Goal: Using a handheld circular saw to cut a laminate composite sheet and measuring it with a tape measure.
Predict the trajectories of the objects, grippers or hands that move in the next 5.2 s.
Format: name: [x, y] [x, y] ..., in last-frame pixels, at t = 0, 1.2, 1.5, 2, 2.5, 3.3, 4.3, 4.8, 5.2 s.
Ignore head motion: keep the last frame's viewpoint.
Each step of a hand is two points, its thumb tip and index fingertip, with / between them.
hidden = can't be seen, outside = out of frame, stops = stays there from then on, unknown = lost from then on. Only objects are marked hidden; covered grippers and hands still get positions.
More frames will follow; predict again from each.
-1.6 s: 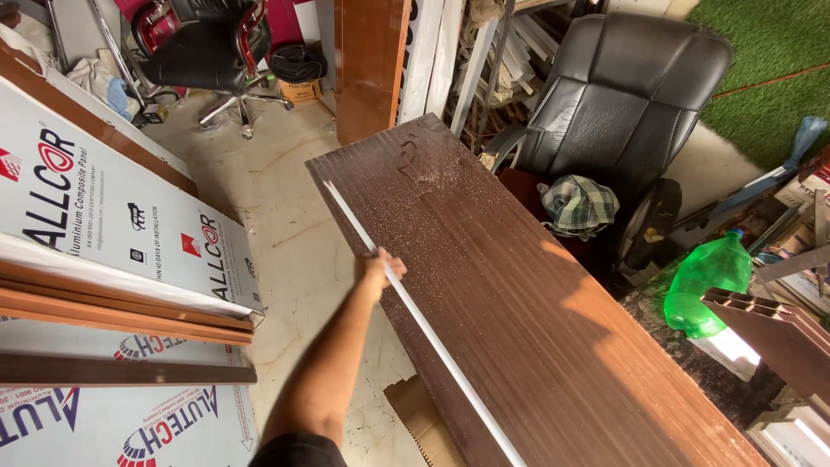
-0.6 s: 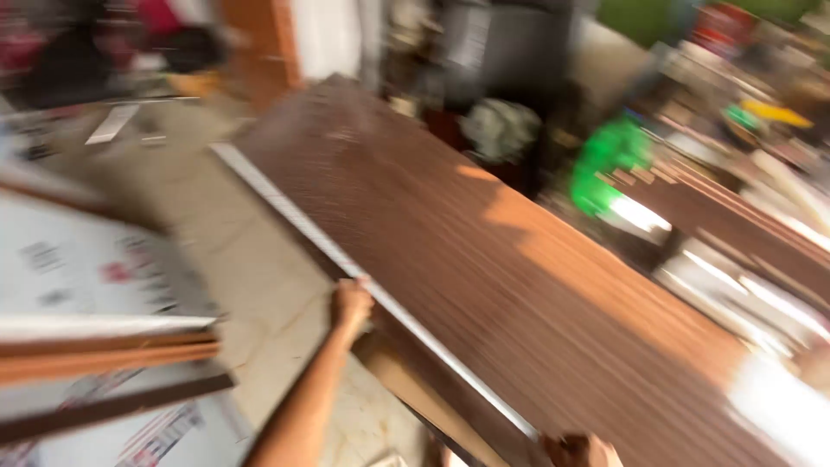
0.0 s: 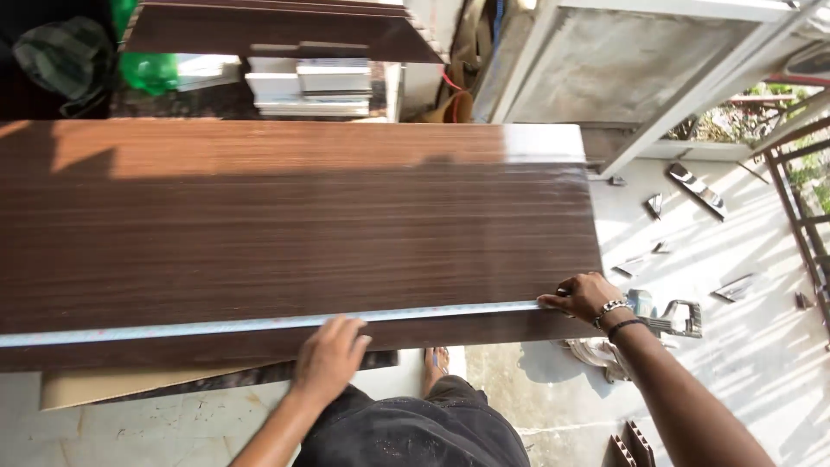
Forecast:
tape measure: [324, 319] [372, 336] [365, 337] [363, 337] [362, 336] [357, 336] [342, 334] [305, 317] [193, 261]
blue marking pen: hidden [570, 294] [550, 308] [548, 308] [548, 310] [613, 268] hidden hidden hidden
left hand: [367, 338]/[360, 323] [506, 351]/[528, 318] [502, 349]/[520, 321] [502, 348]/[511, 327] [497, 348]/[502, 336] [498, 343]/[525, 314] [390, 346]/[388, 345] [253, 318]/[268, 329] [198, 255]/[208, 249]
right hand: [539, 298]/[558, 301] [565, 290]/[565, 302] [519, 324]/[507, 307] [517, 322]/[506, 316] [515, 322]/[505, 314] [593, 276]/[604, 267] [592, 313]/[590, 303] [595, 300]/[624, 306] [406, 171]/[431, 168]

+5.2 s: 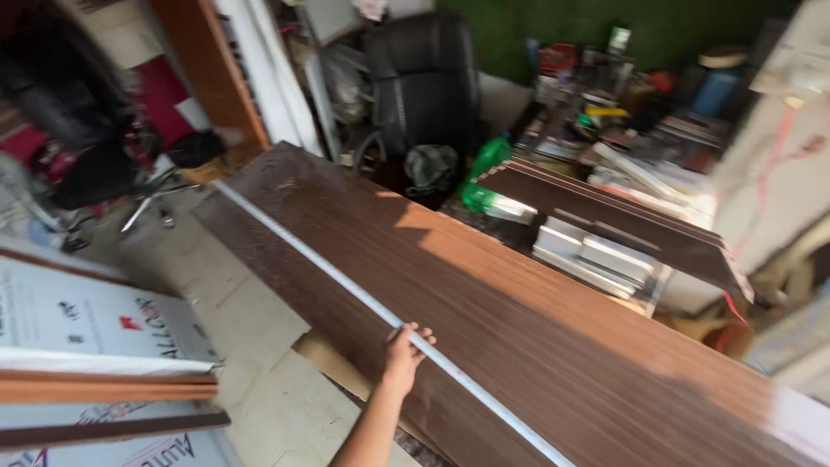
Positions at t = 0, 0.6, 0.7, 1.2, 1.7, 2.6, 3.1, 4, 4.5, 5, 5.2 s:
tape measure: [402, 328] [431, 266] [432, 261] [475, 269] [554, 299] [554, 303] [548, 302] [546, 302] [544, 299] [548, 301] [542, 296]
blue marking pen: hidden hidden hidden hidden outside [778, 406] [747, 398] [744, 382] hidden hidden hidden
left hand: [408, 327]/[415, 327] [447, 270]/[451, 274] [448, 267]/[454, 272] [490, 309]/[488, 312] outside/[746, 413] outside/[786, 436] outside/[797, 437] outside/[792, 439] outside/[784, 427] outside/[788, 428] outside/[775, 414]
right hand: [607, 372]/[636, 385] [567, 299]/[590, 306] [570, 301]/[592, 307] [547, 284]/[565, 291] [776, 418]/[805, 442] [728, 389]/[718, 378] [712, 389]/[695, 378] [710, 386]/[710, 390] [764, 352]/[749, 344] [798, 465]/[799, 426] [798, 455]/[798, 429]

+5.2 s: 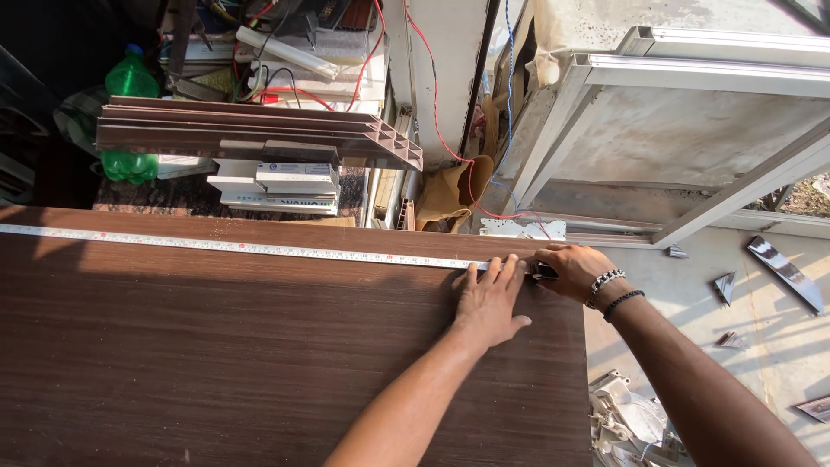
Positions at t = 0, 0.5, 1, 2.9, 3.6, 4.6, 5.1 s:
tape measure: [298, 252] [308, 306] [314, 361] [190, 153] stops
brown mitred frame profile: [257, 140] [257, 140] [257, 140] [340, 270] [455, 389] [441, 364] [445, 362]
left hand: [531, 320]/[517, 259] [288, 308]/[286, 306] [251, 386]/[239, 368] [284, 250]/[277, 270] [430, 376]/[432, 378] [473, 367]/[424, 311] [478, 363]/[426, 311]
right hand: [540, 283]/[537, 259] [448, 359]/[455, 340] [245, 405]/[267, 378] [568, 460]/[533, 452] outside outside outside

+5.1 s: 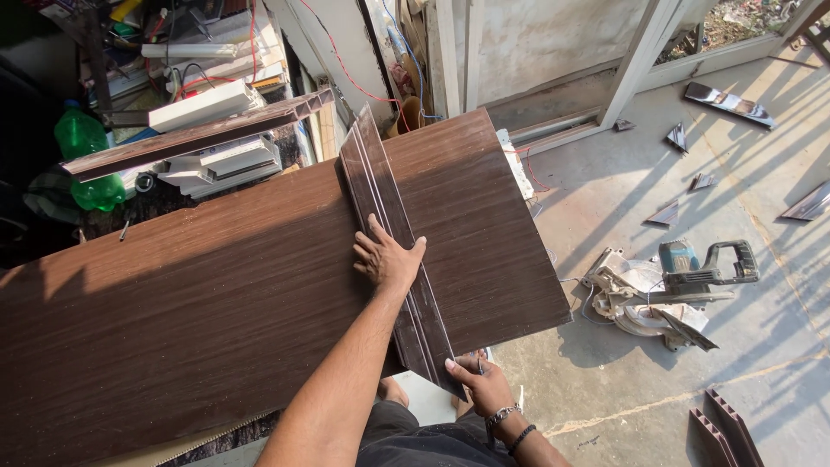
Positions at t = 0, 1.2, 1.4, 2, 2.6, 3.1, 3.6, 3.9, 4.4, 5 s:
brown wood-grain laminate sheet: [233, 305] [200, 314] [206, 315] [197, 311] [187, 308] [170, 311] [179, 318] [179, 315] [188, 313] [179, 320]
brown mitred frame profile: [399, 253] [331, 268] stops
blue marking pen: [481, 370] hidden hidden hidden hidden hidden [553, 266] [559, 262] [570, 263] [553, 266]
left hand: [423, 240]/[367, 216] [241, 432]/[241, 445] [198, 442]/[185, 464] outside outside [322, 408]/[290, 394] [342, 382]/[337, 397] [347, 385]/[347, 397] [354, 393]/[351, 379] [372, 382]/[364, 378]
right hand: [449, 364]/[451, 369] [531, 282]/[560, 278] [540, 270]/[566, 261] unknown

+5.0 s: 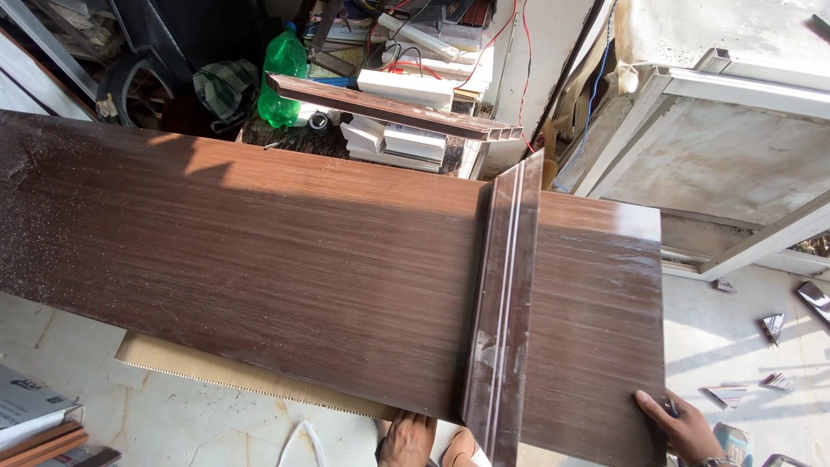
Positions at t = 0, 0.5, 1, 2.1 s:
brown wood-grain laminate sheet: [305, 266] [303, 278] [309, 277] [344, 285]
blue marking pen: [670, 406] [640, 406] [628, 411] [637, 407]
left hand: [433, 413]/[425, 405] [438, 450]/[432, 444] [419, 466]/[414, 464] [523, 304]/[495, 262]
right hand: [643, 395]/[650, 401] [613, 392]/[618, 400] [602, 397]/[619, 403] [608, 393]/[632, 393]

